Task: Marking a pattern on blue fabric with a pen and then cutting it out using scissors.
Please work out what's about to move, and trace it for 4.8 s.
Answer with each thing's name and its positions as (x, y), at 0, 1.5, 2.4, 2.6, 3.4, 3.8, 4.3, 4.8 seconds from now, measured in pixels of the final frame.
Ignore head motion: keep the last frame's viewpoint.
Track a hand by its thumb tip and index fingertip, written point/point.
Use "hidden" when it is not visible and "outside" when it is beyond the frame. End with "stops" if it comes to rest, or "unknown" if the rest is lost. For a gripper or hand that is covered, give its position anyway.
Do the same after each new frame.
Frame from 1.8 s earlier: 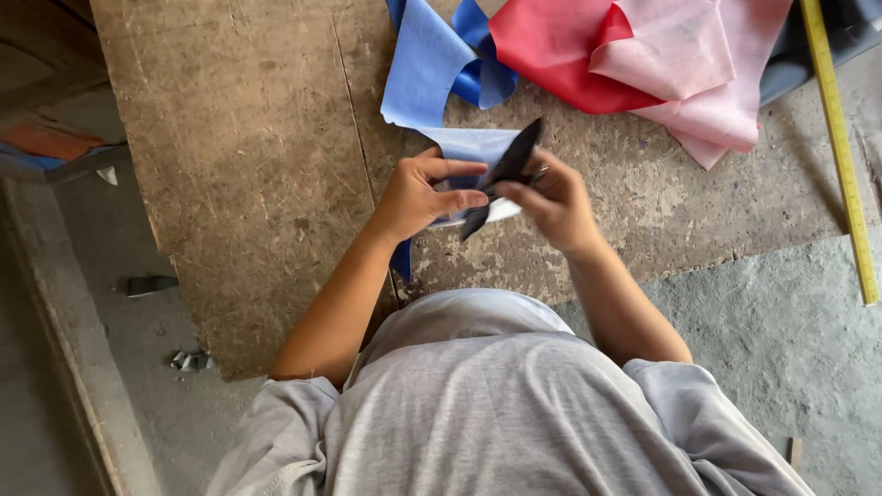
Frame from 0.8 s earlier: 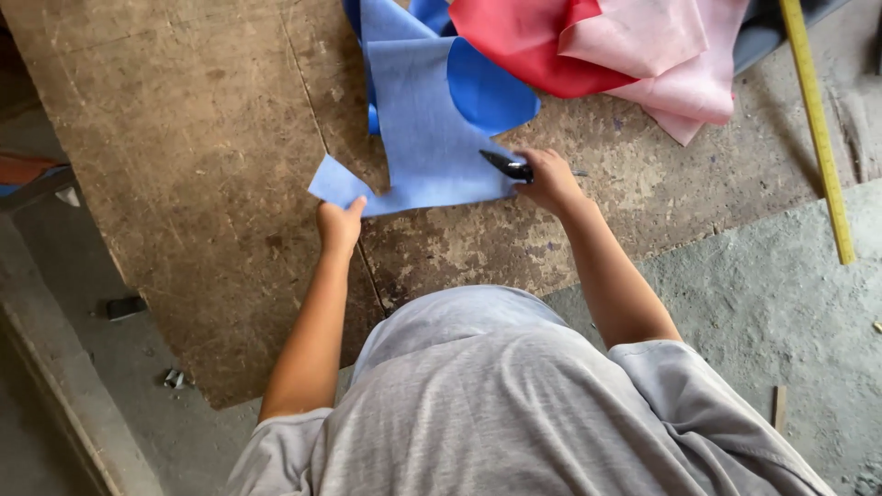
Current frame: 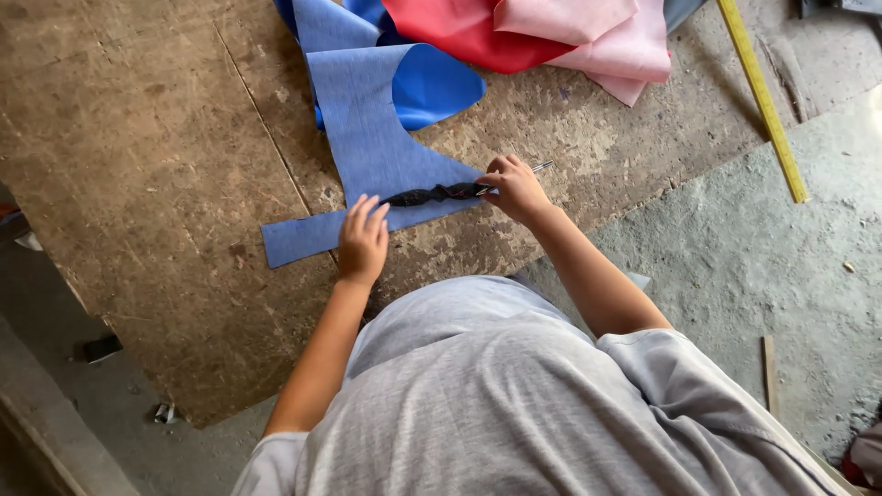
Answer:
pen: (514, 178) (538, 172) (534, 171) (534, 170) (468, 152) (459, 149) (399, 186) (411, 182)
left hand: (381, 219)/(386, 204) (460, 229)/(453, 203) stops
right hand: (482, 199)/(478, 182) (504, 195)/(499, 189) (505, 195)/(501, 191) (504, 195)/(501, 191) (474, 162)/(473, 150) (458, 137)/(450, 124) (412, 196)/(391, 173) (394, 191)/(397, 191)

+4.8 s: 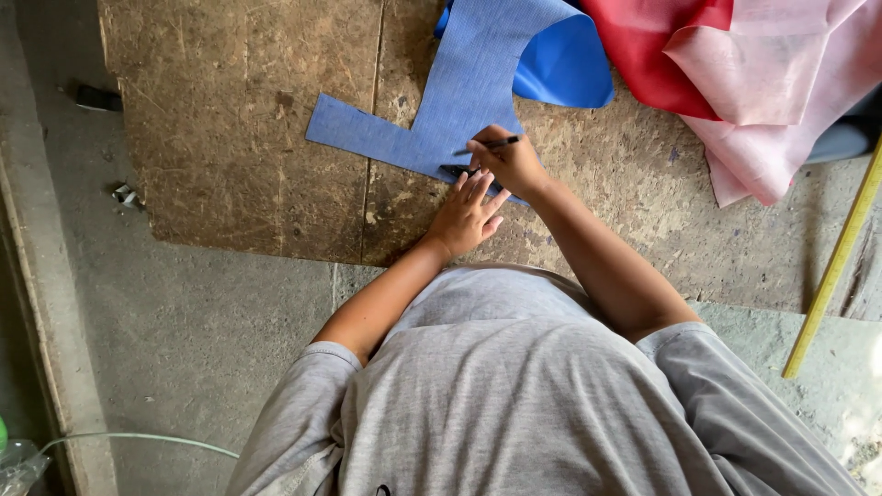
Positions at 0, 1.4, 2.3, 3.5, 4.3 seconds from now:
pen: (488, 146) (481, 151) (536, 177) (494, 208) (518, 194)
left hand: (501, 217)/(510, 189) (507, 228)/(510, 189) (512, 228)/(518, 188) (502, 166)/(515, 188) (481, 165)/(505, 184)
right hand: (467, 144)/(468, 146) (472, 152)/(470, 148) (527, 173)/(528, 175) (487, 209)/(478, 201) (508, 194)/(503, 198)

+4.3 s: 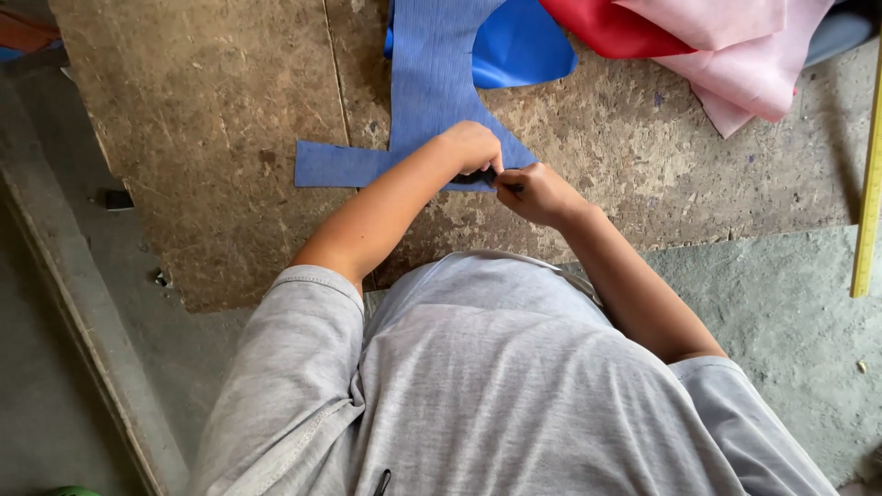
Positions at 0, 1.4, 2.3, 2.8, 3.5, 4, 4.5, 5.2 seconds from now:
black bow-shaped template: (475, 178) (499, 178) (382, 188) (390, 189) (394, 183) (392, 182) (393, 176) (391, 175)
pen: (510, 186) (560, 126) (472, 132) (488, 132) (471, 145) (471, 144) (473, 140) (376, 157)
left hand: (472, 166)/(499, 178) (394, 152)/(368, 117) (328, 189)/(319, 173) (352, 195)/(339, 172) (349, 184)/(350, 176) (403, 212)/(392, 186) (413, 209)/(396, 177) (414, 203)/(410, 177)
right hand: (500, 189)/(497, 194) (543, 170)/(543, 157) (456, 166)/(455, 158) (464, 168)/(465, 161) (450, 182)/(457, 176) (453, 181)/(461, 176) (452, 175)/(459, 168) (362, 163)/(358, 159)

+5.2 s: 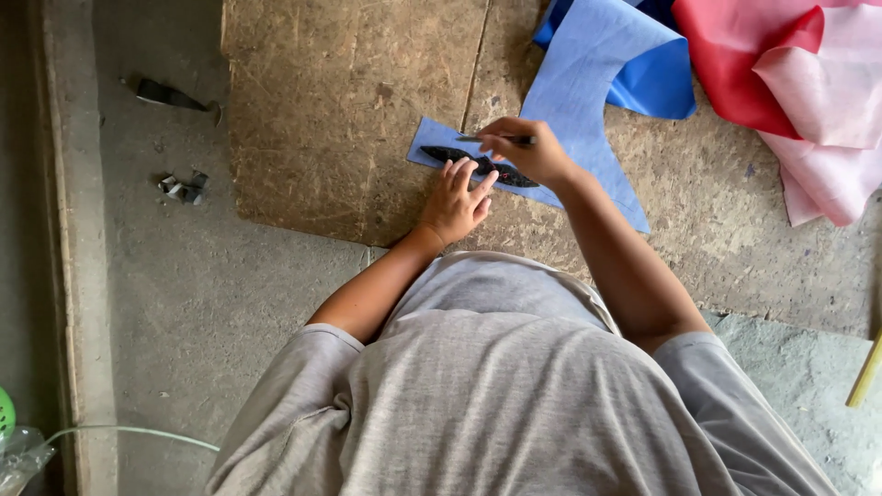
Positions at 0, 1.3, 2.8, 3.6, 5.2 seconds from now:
black bow-shaped template: (481, 165) (481, 165) (481, 165) (496, 170) (691, 158)
pen: (496, 139) (572, 193) (543, 168) (631, 162) (731, 178)
left hand: (488, 198)/(498, 171) (493, 181)/(500, 167) (464, 163)/(488, 164) (470, 173)/(479, 175) (533, 195)/(500, 182)
right hand: (481, 140)/(476, 135) (559, 188)/(565, 199) (528, 172)/(519, 171) (600, 168)/(599, 155) outside

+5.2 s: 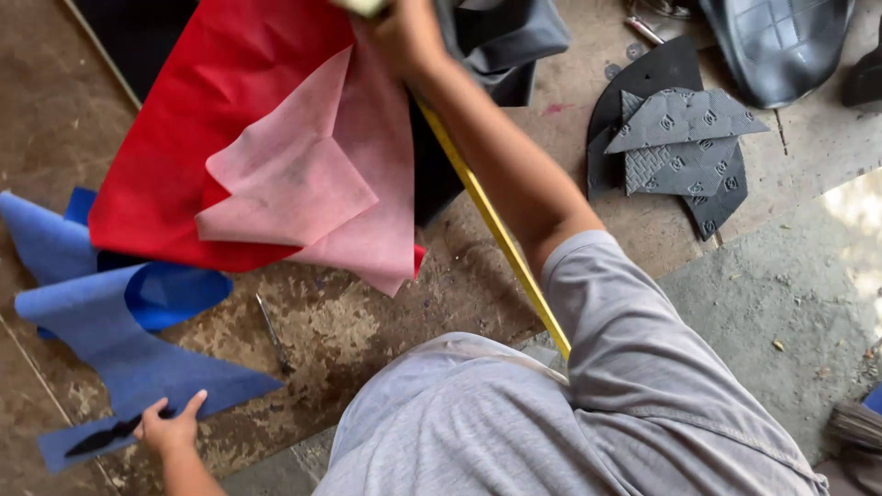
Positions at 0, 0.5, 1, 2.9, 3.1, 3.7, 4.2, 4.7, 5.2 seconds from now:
red and pink fabric sheet: (283, 158) (283, 158) (283, 158) (119, 133) (124, 146) (170, 168) stops
black leather sheet: (482, 62) (482, 62) (560, 34) hidden outside (365, 23) stops
left hand: (201, 388)/(166, 399) (201, 393)/(165, 403) (214, 384)/(170, 391) (49, 196)/(16, 196) (75, 224)/(61, 239) (403, 248)/(408, 227) (457, 376)/(475, 376) (398, 418)/(408, 414) (486, 488)/(482, 469)

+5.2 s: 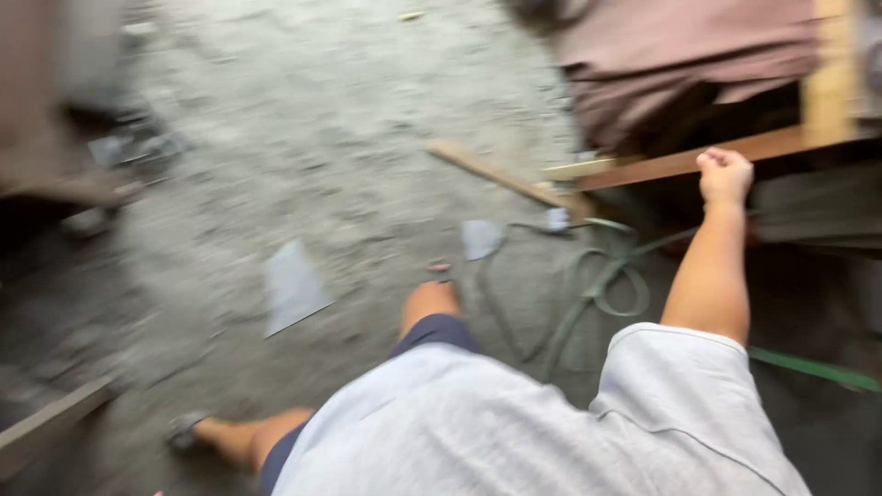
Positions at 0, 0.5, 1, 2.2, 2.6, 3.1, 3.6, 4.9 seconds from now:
left hand: (213, 425)/(206, 413) (268, 410)/(262, 408) (283, 430)/(274, 426) outside outside outside outside outside

